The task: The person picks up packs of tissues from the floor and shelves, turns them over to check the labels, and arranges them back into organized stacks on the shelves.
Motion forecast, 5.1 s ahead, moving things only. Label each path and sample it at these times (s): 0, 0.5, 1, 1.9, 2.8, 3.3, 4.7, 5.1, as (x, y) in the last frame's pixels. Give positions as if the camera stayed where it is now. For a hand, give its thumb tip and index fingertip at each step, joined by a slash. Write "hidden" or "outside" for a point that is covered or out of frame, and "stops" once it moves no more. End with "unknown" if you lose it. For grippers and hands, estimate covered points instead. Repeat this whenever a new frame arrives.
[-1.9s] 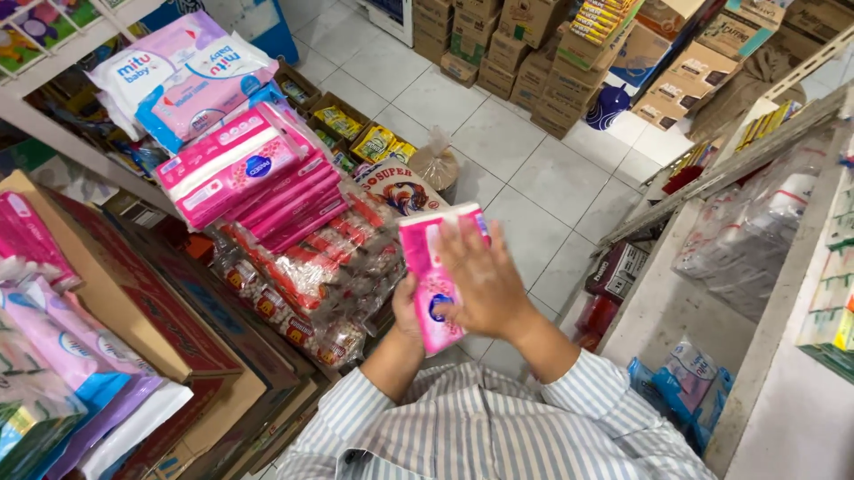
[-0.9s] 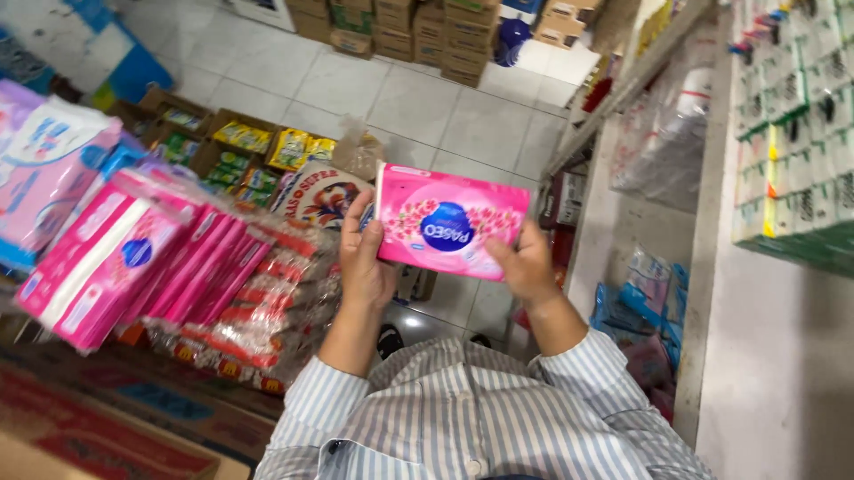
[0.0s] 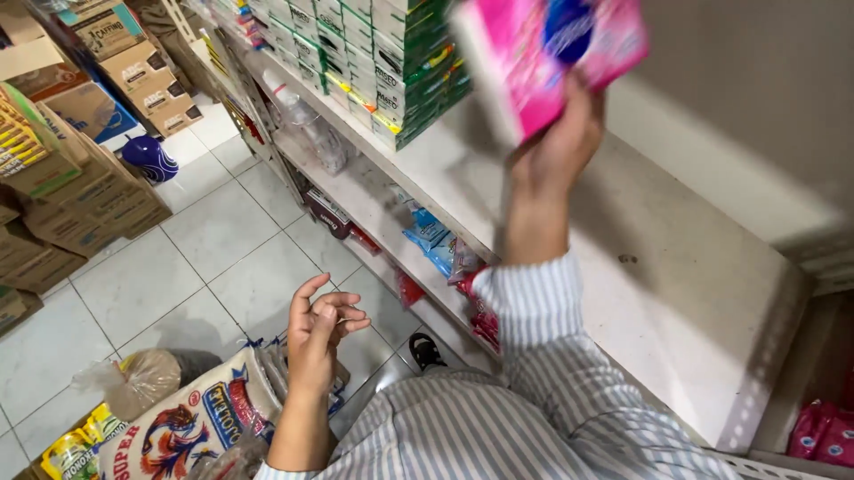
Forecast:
pink Paseo tissue pack: outside outside outside outside outside outside (217, 345) (264, 313)
left hand: (327, 306)/(326, 278) (335, 294)/(320, 272) (359, 281)/(358, 266) (285, 303)/(302, 302) outside outside (157, 444)/(151, 384) (253, 354)/(253, 327)
right hand: (572, 77)/(583, 46) outside outside (343, 164)/(334, 131) outside outside (297, 296)/(265, 257) (308, 316)/(299, 262)

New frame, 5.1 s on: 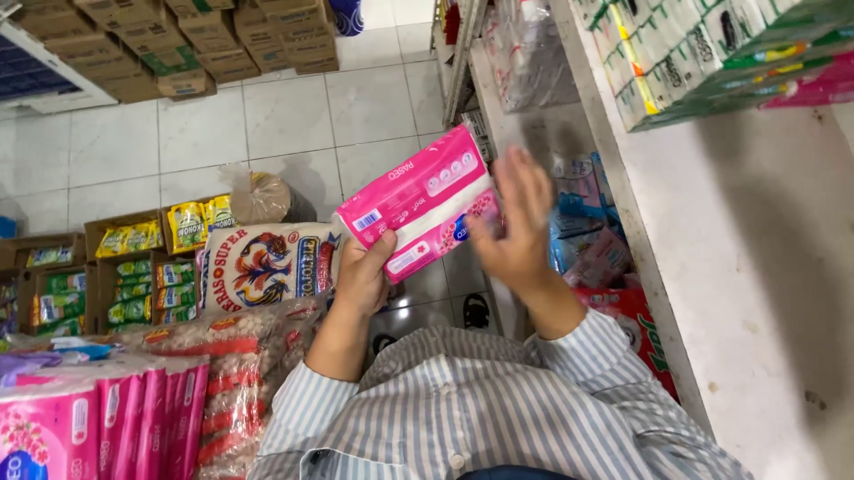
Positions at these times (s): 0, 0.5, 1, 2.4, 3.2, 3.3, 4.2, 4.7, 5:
pink Paseo tissue pack: (420, 204) (377, 212) (460, 217) (848, 71) hidden hidden hidden hidden hidden
pink Paseo tissue pack: (40, 443) (40, 443) (40, 443) (40, 443) (40, 443) (40, 443) (38, 456) (111, 406) (242, 296)
left hand: (390, 234)/(395, 211) (349, 235)/(358, 213) (389, 265)/(411, 256) (461, 213)/(449, 170) (313, 271)/(313, 299) (260, 290)/(271, 317) outside (143, 445)/(72, 466) (256, 340)/(226, 323)
right hand: (461, 227)/(483, 173) (430, 242)/(438, 176) (462, 209)/(468, 121) (722, 101)/(790, 69) (391, 283)/(393, 289) (343, 289)/(349, 295) (119, 388)/(78, 364) (174, 320)/(138, 298) (255, 385)/(208, 361)

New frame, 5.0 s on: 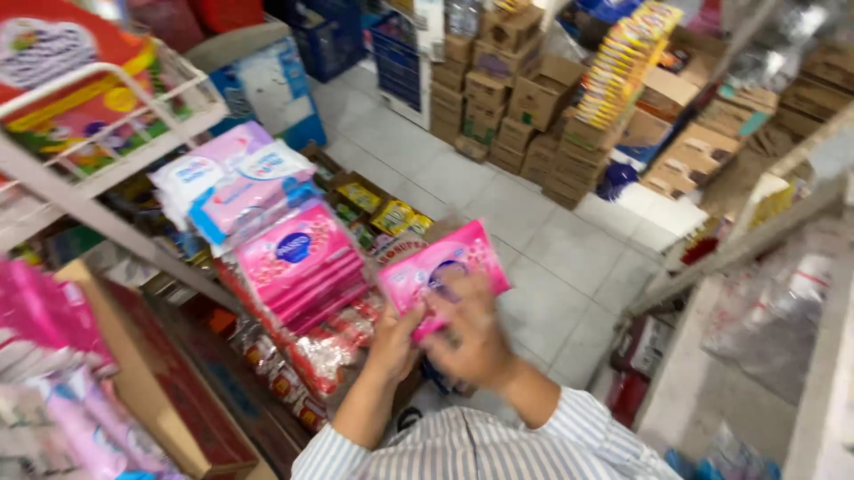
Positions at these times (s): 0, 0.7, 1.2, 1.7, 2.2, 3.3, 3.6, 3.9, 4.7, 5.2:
pink Paseo tissue pack: (443, 277) (558, 294) (576, 285) (647, 318) (690, 362) outside outside outside outside hidden
left hand: (424, 310)/(416, 282) (512, 327)/(515, 298) (519, 314)/(537, 309) (575, 333)/(583, 320) (612, 347)/(620, 336) (702, 470)/(711, 479) (708, 468)/(725, 477) (729, 478)/outside (716, 451)/(739, 453) (544, 387)/(546, 379)
right hand: (425, 337)/(426, 296) (494, 348)/(523, 289) (614, 301)/(593, 271) (689, 346)/(689, 314) (735, 410)/(798, 406) outside outside outside outside (564, 397)/(551, 357)

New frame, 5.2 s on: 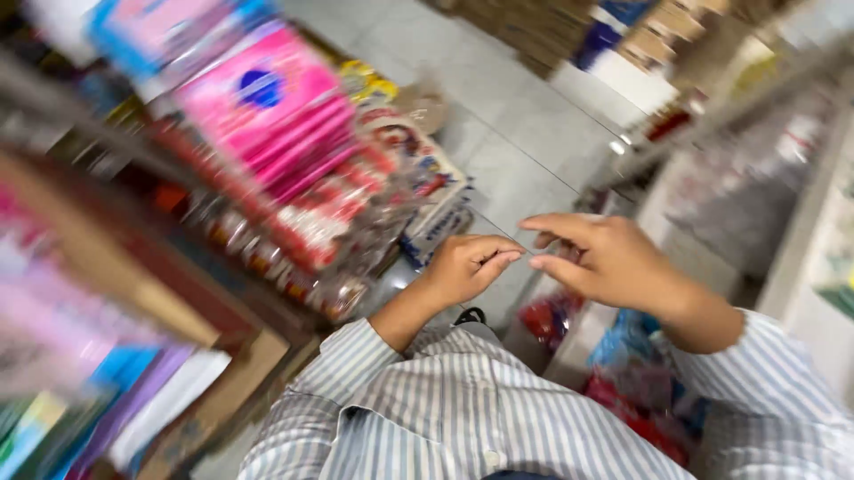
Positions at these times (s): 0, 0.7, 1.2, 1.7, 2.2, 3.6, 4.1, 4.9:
pink Paseo tissue pack: (259, 91) (273, 92) (322, 142) (390, 180) (389, 203) (388, 223) (392, 201) (619, 249)
left hand: (514, 258)/(516, 251) (340, 289)/(341, 306) (324, 250)/(332, 236) (359, 227)/(363, 207) (354, 241)/(356, 216) (370, 248)/(373, 223) (366, 228)/(383, 206) (542, 283)/(562, 286)
right hand: (535, 263)/(526, 225) (345, 80)/(358, 89) (401, 113)/(401, 122) (371, 271)/(350, 222) (377, 278)/(355, 215) (402, 277)/(395, 228) (431, 221)/(450, 156) (666, 258)/(667, 217)

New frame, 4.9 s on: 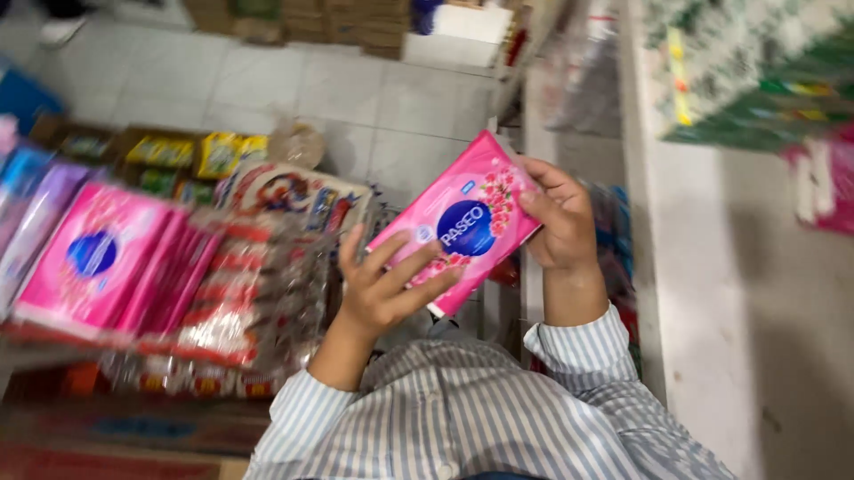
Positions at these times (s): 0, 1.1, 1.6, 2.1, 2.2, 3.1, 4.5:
pink Paseo tissue pack: (462, 225) outside outside hidden hidden hidden hidden
pink Paseo tissue pack: (93, 255) (93, 255) (93, 255) (93, 255) (93, 255) (89, 295) (271, 268)
left hand: (442, 274)/(456, 270) (485, 224)/(475, 182) (478, 216)/(469, 180) (372, 214)/(371, 226) (359, 213)/(357, 228) (100, 341)/(26, 368) (254, 308)/(249, 276)
right hand: (525, 195)/(511, 157) outside outside (571, 129)/(573, 63) (571, 129)/(573, 63) (144, 281)/(99, 233) (274, 277)/(264, 219)

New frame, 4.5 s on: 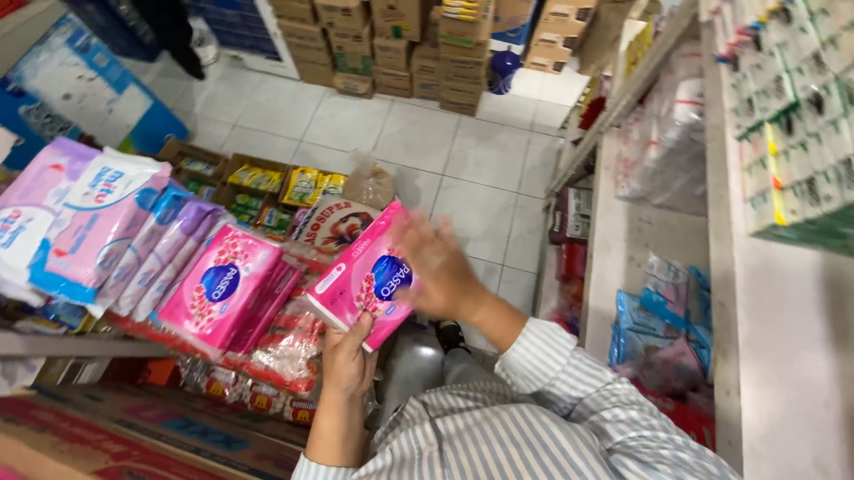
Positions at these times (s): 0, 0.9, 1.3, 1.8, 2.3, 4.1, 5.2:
pink Paseo tissue pack: (374, 279) (422, 224) (452, 235) (510, 230) (538, 234) outside outside
left hand: (366, 314)/(362, 284) (392, 240)/(407, 222) (440, 226)/(435, 206) (505, 221)/(508, 198) (520, 237)/(528, 207) (627, 274)/(655, 268) (539, 250)/(533, 250)
right hand: (391, 289)/(391, 235) (481, 223)/(469, 199) (535, 159)/(515, 142) (546, 203)/(551, 160) (528, 251)/(542, 207) outside outside

